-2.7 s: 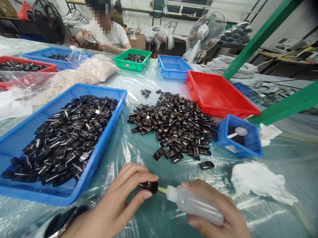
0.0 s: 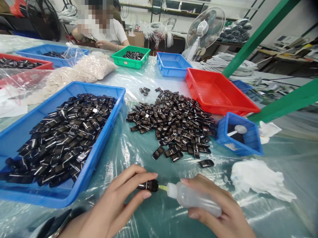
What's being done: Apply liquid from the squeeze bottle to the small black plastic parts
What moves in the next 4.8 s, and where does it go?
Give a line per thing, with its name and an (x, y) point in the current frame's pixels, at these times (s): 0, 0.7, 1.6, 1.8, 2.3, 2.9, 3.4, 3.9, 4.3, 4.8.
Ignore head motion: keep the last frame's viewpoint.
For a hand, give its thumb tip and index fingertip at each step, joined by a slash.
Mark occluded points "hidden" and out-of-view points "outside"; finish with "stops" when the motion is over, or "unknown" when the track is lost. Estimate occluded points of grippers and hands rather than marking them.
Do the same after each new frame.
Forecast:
translucent squeeze bottle with yellow nozzle: (194, 198) (194, 173) (189, 170) (189, 170) (189, 170) (189, 170) (187, 171) (184, 171) (188, 177) (201, 208)
small black plastic part: (150, 186) (138, 163) (141, 168) (143, 171) (148, 186) hidden hidden hidden hidden hidden
small black plastic part: (158, 153) (158, 153) (158, 153) (158, 153) (158, 153) (158, 153) (150, 170) (144, 174) (137, 190) (139, 182)
left hand: (146, 188)/(159, 177) (136, 162)/(143, 160) (139, 167)/(148, 168) (142, 171)/(152, 171) (146, 191)/(158, 190) (144, 162)/(145, 146) (159, 173)/(165, 162) (150, 176)/(153, 186) (153, 185)/(135, 198) (146, 186)/(146, 182)
right hand: (186, 205)/(181, 182) (191, 178)/(190, 162) (157, 178)/(151, 183) (160, 175)/(157, 182) (156, 180)/(153, 176) (201, 179)/(213, 162) (181, 175)/(182, 164) (179, 175)/(180, 164) (182, 180)/(179, 161) (200, 214)/(189, 188)

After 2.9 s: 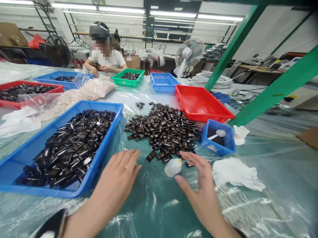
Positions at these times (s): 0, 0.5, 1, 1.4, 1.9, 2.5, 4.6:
translucent squeeze bottle with yellow nozzle: (173, 167) (172, 168) (171, 169) (172, 172) (177, 189) (174, 194) hidden
small black plastic part: (151, 156) (144, 170) (138, 172) (133, 187) (134, 178) (138, 185) (141, 191)
left hand: (137, 160)/(139, 149) (150, 171)/(156, 163) (142, 172)/(145, 181) (146, 182)/(130, 192) (139, 179)/(139, 177) (141, 194)/(143, 181) (140, 193)/(145, 185)
right hand: (180, 171)/(189, 157) (168, 172)/(170, 164) (167, 173)/(168, 164) (168, 175)/(167, 161) (176, 194)/(171, 178) (174, 199)/(168, 182) unknown

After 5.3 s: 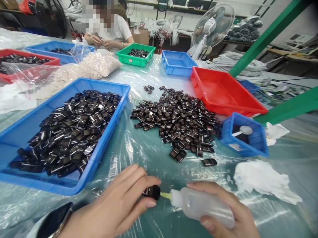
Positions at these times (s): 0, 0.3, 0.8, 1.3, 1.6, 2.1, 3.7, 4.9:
translucent squeeze bottle with yellow nozzle: (203, 205) (201, 204) (200, 203) (197, 200) (199, 172) (189, 168) (189, 168) (183, 170)
small black plastic part: (153, 192) (152, 193) (152, 192) (151, 189) (138, 162) (140, 159) hidden hidden
left hand: (153, 198)/(160, 185) (154, 201)/(160, 187) (155, 201)/(159, 185) (153, 196)/(159, 182) (139, 164)/(147, 161) (138, 161)/(146, 161) (110, 139)/(112, 119) (148, 157)/(150, 159)
right hand: (203, 213)/(190, 188) (203, 212)/(189, 188) (198, 209)/(187, 188) (195, 199)/(185, 184) (199, 174)/(189, 160) (176, 191)/(173, 184) (205, 185)/(236, 171) (180, 174)/(179, 160)

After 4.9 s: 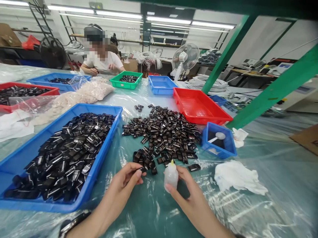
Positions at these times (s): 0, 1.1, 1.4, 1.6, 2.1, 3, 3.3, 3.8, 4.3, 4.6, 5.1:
translucent squeeze bottle with yellow nozzle: (171, 177) (179, 192) (181, 195) (180, 194) (179, 196) (177, 195) (178, 195) (179, 192) (183, 194) (183, 194) (186, 190)
small black plastic part: (142, 170) (140, 181) (139, 183) (140, 185) (143, 194) (143, 194) (143, 193) (144, 187) (146, 191) (146, 192) (142, 184)
left hand: (140, 168)/(143, 170) (139, 184)/(147, 184) (138, 184)/(147, 184) (141, 190)/(148, 185) (144, 199)/(150, 189) (142, 201)/(149, 190) (144, 198)/(150, 186) (138, 191)/(150, 178) (141, 195)/(151, 182) (141, 196)/(152, 182) (137, 187)/(147, 175)
right hand: (169, 181)/(168, 169) (179, 194)/(173, 182) (182, 196)/(175, 185) (180, 196)/(174, 185) (181, 200)/(172, 188) (180, 197)/(172, 188) (179, 198)/(172, 188) (180, 196)/(174, 185) (184, 198)/(178, 188) (184, 198)/(177, 188) (186, 187)/(180, 182)

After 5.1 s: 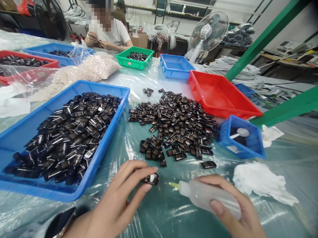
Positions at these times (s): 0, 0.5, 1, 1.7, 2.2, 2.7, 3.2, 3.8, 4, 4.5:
translucent squeeze bottle with yellow nozzle: (210, 198) (193, 170) (193, 171) (193, 171) (193, 171) (190, 173) (187, 177) (199, 190) (202, 195) (200, 194)
small black plastic part: (151, 179) (141, 165) (148, 175) (154, 191) hidden hidden hidden hidden hidden hidden
small black plastic part: hidden hidden hidden hidden hidden (147, 157) (144, 178) (150, 168) (149, 168) (152, 172)
left hand: (145, 182)/(157, 170) (140, 170)/(149, 158) (142, 179)/(154, 168) (147, 191)/(163, 182) (120, 156)/(134, 136) (148, 159)/(146, 159) (151, 176)/(145, 190) (146, 168)/(157, 171) (148, 168)/(158, 165) (149, 175)/(158, 168)
right hand: (208, 192)/(197, 183) (191, 175)/(197, 160) (159, 175)/(147, 174) (158, 188)/(163, 189) (200, 176)/(220, 161) (182, 173)/(181, 164) (179, 180)/(177, 163) (191, 194)/(190, 175) (198, 196)/(191, 179) (189, 193)/(190, 181)

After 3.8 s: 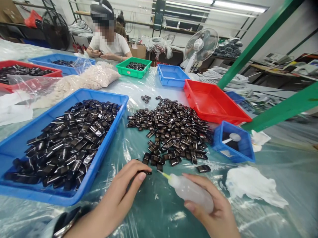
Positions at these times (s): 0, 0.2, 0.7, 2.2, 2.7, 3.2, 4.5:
translucent squeeze bottle with yellow nozzle: (191, 192) (194, 197) (192, 196) (191, 198) (190, 199) (193, 201) (184, 177)
small black plastic part: (146, 173) (146, 172) (149, 176) (150, 185) (148, 183) (150, 186) (143, 177)
left hand: (143, 172)/(153, 175) (145, 172)/(154, 169) (145, 179)/(154, 172) (149, 190)/(157, 181) (147, 186)/(156, 178) (144, 188)/(157, 179) (144, 179)/(150, 171)
right hand: (185, 196)/(184, 179) (191, 197)/(185, 182) (183, 195)/(184, 184) (187, 203)/(182, 187) (185, 205)/(183, 188) (187, 211)/(184, 188) (182, 183)/(185, 169)

